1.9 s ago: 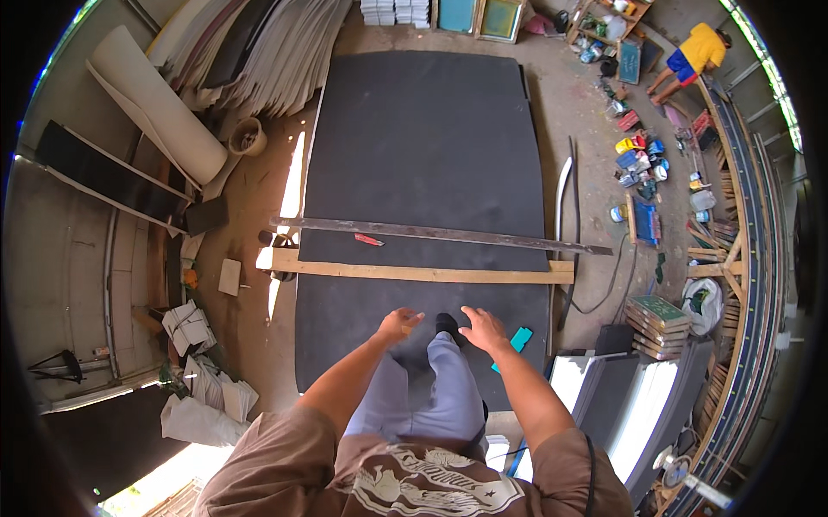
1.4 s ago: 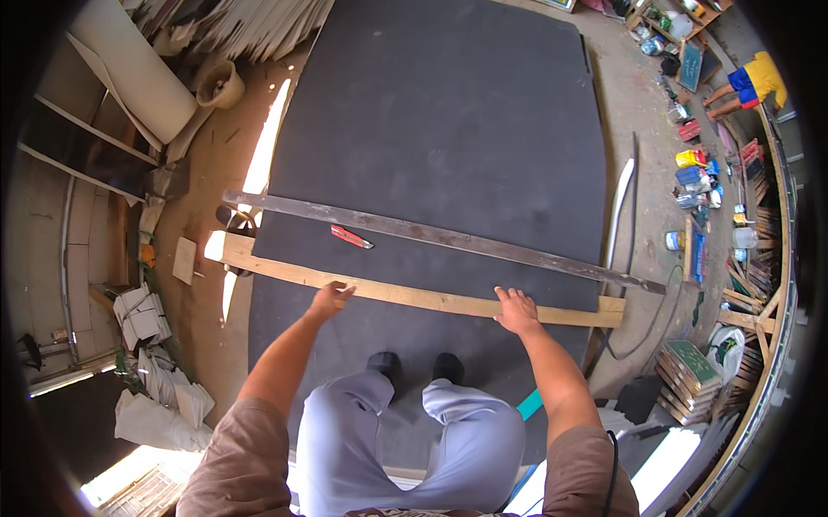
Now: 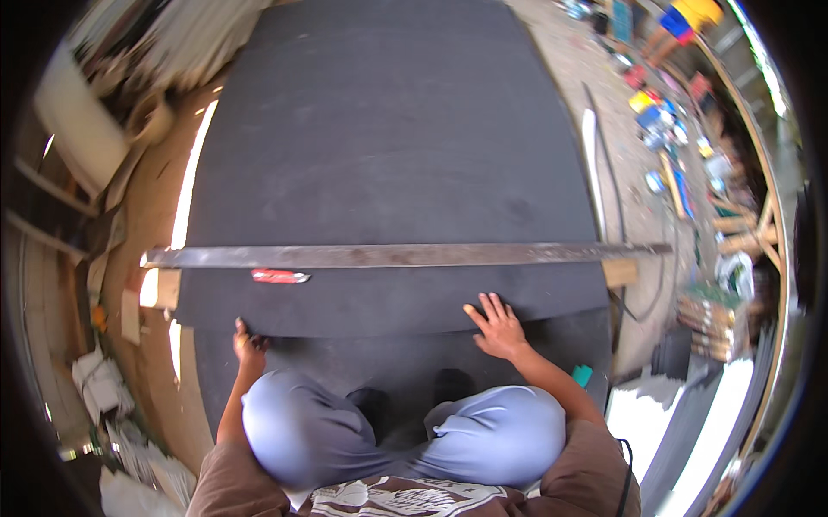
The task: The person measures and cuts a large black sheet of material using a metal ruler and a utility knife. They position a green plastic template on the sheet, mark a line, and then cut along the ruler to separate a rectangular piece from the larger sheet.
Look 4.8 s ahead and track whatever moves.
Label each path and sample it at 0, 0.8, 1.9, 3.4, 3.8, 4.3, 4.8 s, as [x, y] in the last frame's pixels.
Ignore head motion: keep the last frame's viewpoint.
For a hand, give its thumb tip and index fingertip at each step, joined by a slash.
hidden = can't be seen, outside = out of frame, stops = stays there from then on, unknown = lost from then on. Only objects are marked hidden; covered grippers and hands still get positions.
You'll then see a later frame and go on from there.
large black sheet: [395, 162] [429, 164] [386, 187] [364, 216] [390, 196] [489, 221] [377, 215]
long metal ruler: [408, 255] [408, 255] [408, 255] [402, 213] [421, 183] stops
left hand: [237, 319]/[244, 326] [240, 305]/[251, 304] [241, 287]/[247, 292] [246, 334]/[259, 338] [231, 334]/[244, 331] [226, 328]/[238, 325] [233, 337]/[244, 332]
right hand: [476, 333]/[470, 306] [553, 293]/[559, 302] [565, 277]/[558, 278] [489, 236]/[478, 213] [531, 273]/[550, 259] [587, 324]/[590, 344] [593, 319]/[591, 347]

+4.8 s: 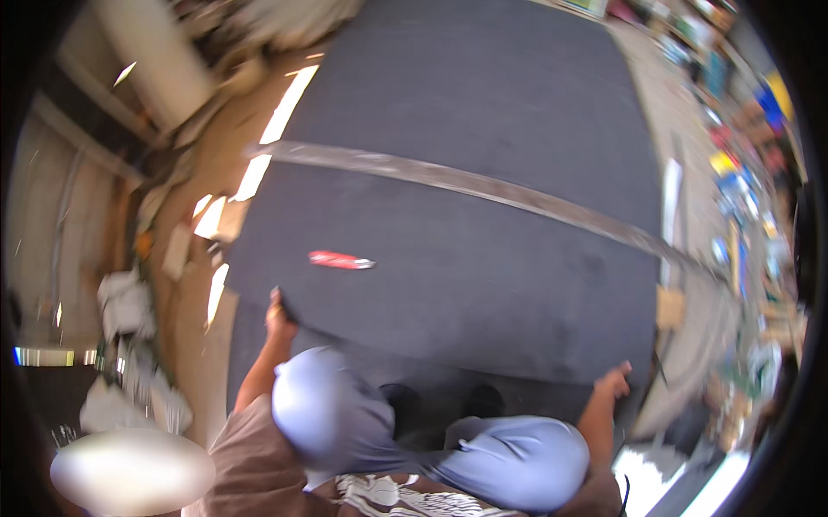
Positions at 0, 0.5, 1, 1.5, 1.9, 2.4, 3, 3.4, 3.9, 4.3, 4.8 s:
large black sheet: [466, 174] [437, 175] [428, 176] [430, 174] [427, 171] [428, 174] [497, 187] [508, 191] [505, 195] [531, 203] [572, 237]
left hand: [273, 286]/[286, 286] [268, 285]/[276, 298] [344, 350]/[348, 305] [383, 344]/[398, 312] [383, 351]/[395, 318] [382, 349]/[389, 319] [384, 347]/[412, 335] [381, 349]/[408, 335] [384, 363]/[409, 340] [462, 345]/[495, 331] [541, 402]/[563, 390]
right hand: [629, 361]/[619, 389] [632, 363]/[622, 386] [520, 370]/[541, 332] [511, 371]/[503, 342] [512, 373]/[502, 348] [504, 377]/[495, 352] [481, 366]/[466, 347] [474, 368]/[461, 347] [463, 378]/[462, 350] [532, 339]/[554, 322] [575, 414]/[592, 427]

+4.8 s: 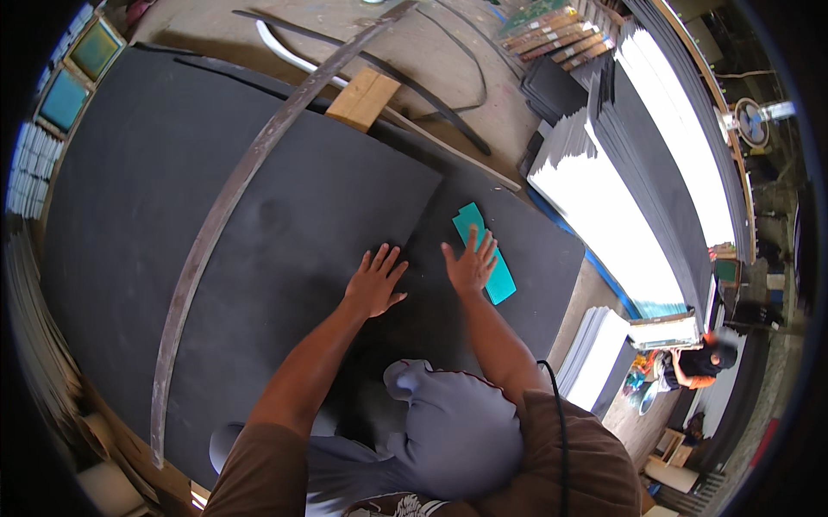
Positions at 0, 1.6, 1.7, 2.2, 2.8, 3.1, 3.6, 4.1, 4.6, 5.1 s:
large black sheet: [226, 226] [167, 447] [167, 447] [156, 431] [161, 438] [159, 438] [159, 424] [157, 416] [151, 409] [151, 409]
green plastic template: [486, 255] [182, 511] [185, 516] outside outside outside outside [236, 515] stops
left hand: [404, 294]/[404, 261] [202, 492]/[205, 479] [205, 496]/[208, 483] [262, 497]/[260, 481] [262, 500]/[259, 483] [263, 500]/[258, 487] [264, 496]/[259, 481] [262, 496]/[259, 481] [264, 497]/[264, 487] [222, 482]/[238, 476]
right hand: [446, 246]/[474, 227] [170, 439]/[171, 470] [173, 443]/[176, 473] [212, 477]/[221, 495] [226, 475]/[235, 494] [225, 473]/[233, 492] [228, 470]/[235, 491] [229, 472]/[236, 490] [222, 471]/[201, 467] [227, 473]/[205, 466]

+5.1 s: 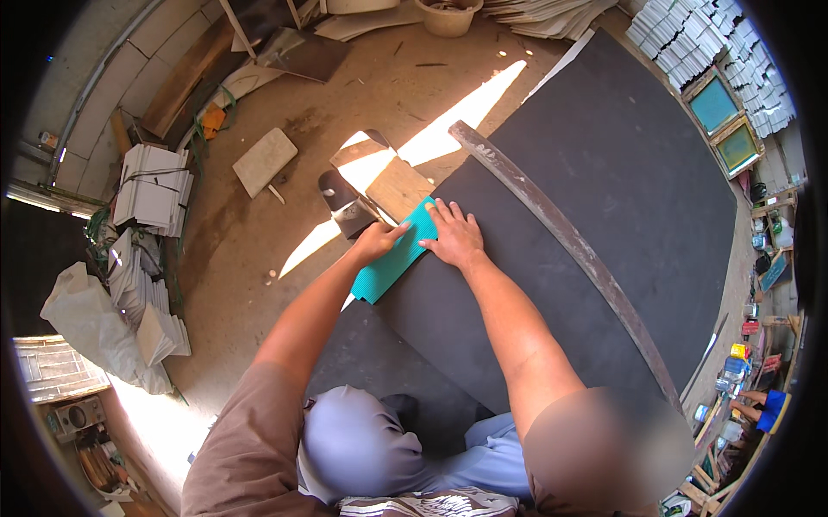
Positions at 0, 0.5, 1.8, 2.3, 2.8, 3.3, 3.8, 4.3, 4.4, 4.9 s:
red utility knife: [513, 329] [513, 329] [443, 202] [442, 199] [447, 201] [444, 201] [446, 202] [448, 202] [448, 201] [441, 201]
left hand: [407, 224]/[392, 238] [419, 211]/[389, 224] [414, 215]/[385, 235] [412, 216]/[385, 239] [411, 217]/[386, 240] [409, 218]/[386, 242] stops
right hand: [422, 243]/[431, 206] [463, 272]/[463, 239] [451, 216]/[439, 200] [449, 213]/[436, 197] [457, 216]/[441, 199] [450, 219]/[438, 204] [444, 222]/[438, 219] [459, 219]/[446, 201] [458, 218]/[445, 199] [453, 221]/[439, 203]

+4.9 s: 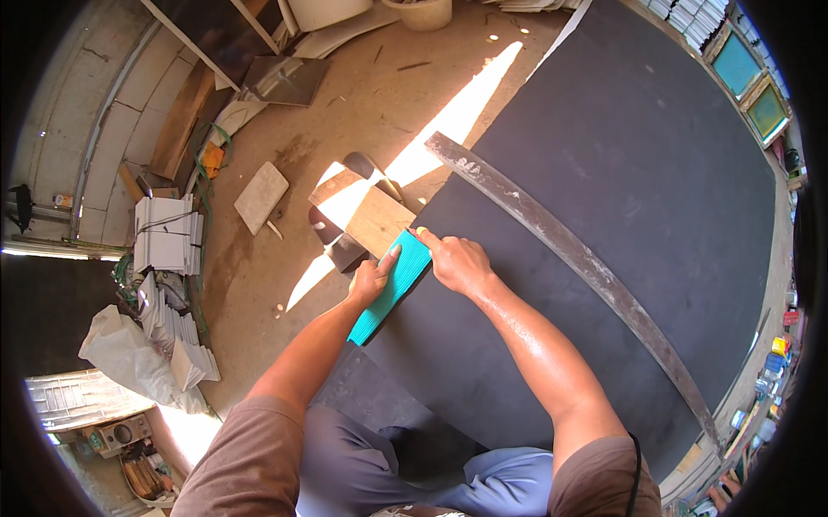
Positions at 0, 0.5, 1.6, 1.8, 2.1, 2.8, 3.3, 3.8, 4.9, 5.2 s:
green plastic template: [392, 286] [390, 288] [529, 460] [589, 505] outside [676, 515] [679, 498] [652, 471] [637, 463] [637, 463]
red utility knife: [417, 237] hidden [599, 418] [640, 486] outside outside outside [607, 506] [602, 494] [600, 493]
left hand: [396, 249]/[384, 278] [397, 248]/[384, 278] [550, 473]/[551, 416] [592, 516]/[586, 474] [648, 514]/[641, 484] [717, 483]/[718, 458] [714, 475]/[716, 453] [681, 455]/[683, 442] [662, 447]/[663, 438] [663, 447]/[663, 441]
right hand: [441, 250]/[425, 231] [435, 254]/[428, 244] [591, 439]/[590, 423] [628, 496]/[623, 493] outside outside outside [613, 500]/[607, 500] [607, 489]/[598, 490] [606, 488]/[597, 489]

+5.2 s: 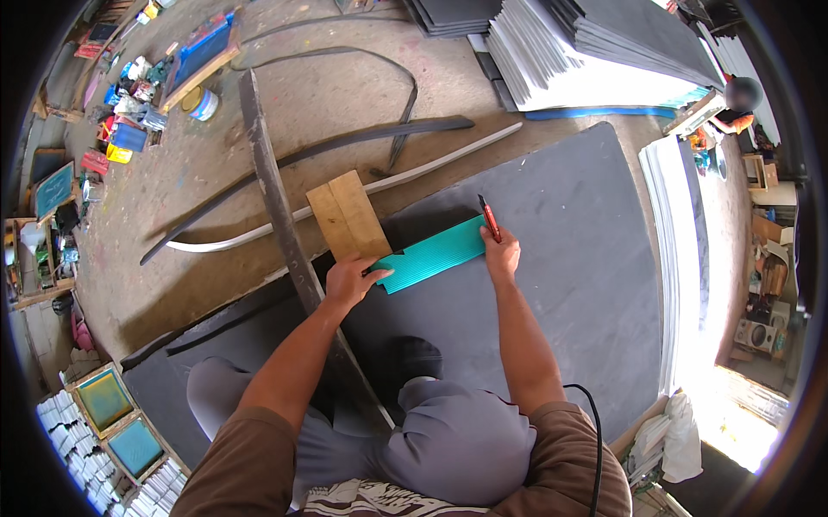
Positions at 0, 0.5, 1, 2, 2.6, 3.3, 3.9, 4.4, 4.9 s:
green plastic template: [431, 255] [432, 256] [434, 257] [438, 254] [439, 254] [438, 253] [438, 253] [430, 237] [453, 225]
red utility knife: [490, 220] [494, 218] [495, 222] [376, 281] [381, 281] [378, 281] [464, 279] [445, 252] [475, 242]
left hand: [391, 275]/[380, 262] [394, 267]/[382, 253] [393, 271]/[372, 253] [396, 271]/[373, 248] [397, 270]/[375, 248] [396, 269]/[371, 245] [402, 266]/[398, 245] [394, 253]/[389, 242] [384, 251]/[390, 240]
right hand: [482, 230]/[490, 230] [486, 227]/[494, 229] [487, 229]/[494, 229] [386, 320]/[380, 282] [387, 312]/[384, 276] [383, 313]/[385, 277] [431, 278]/[446, 280] [416, 249]/[425, 260] [450, 240]/[460, 244]

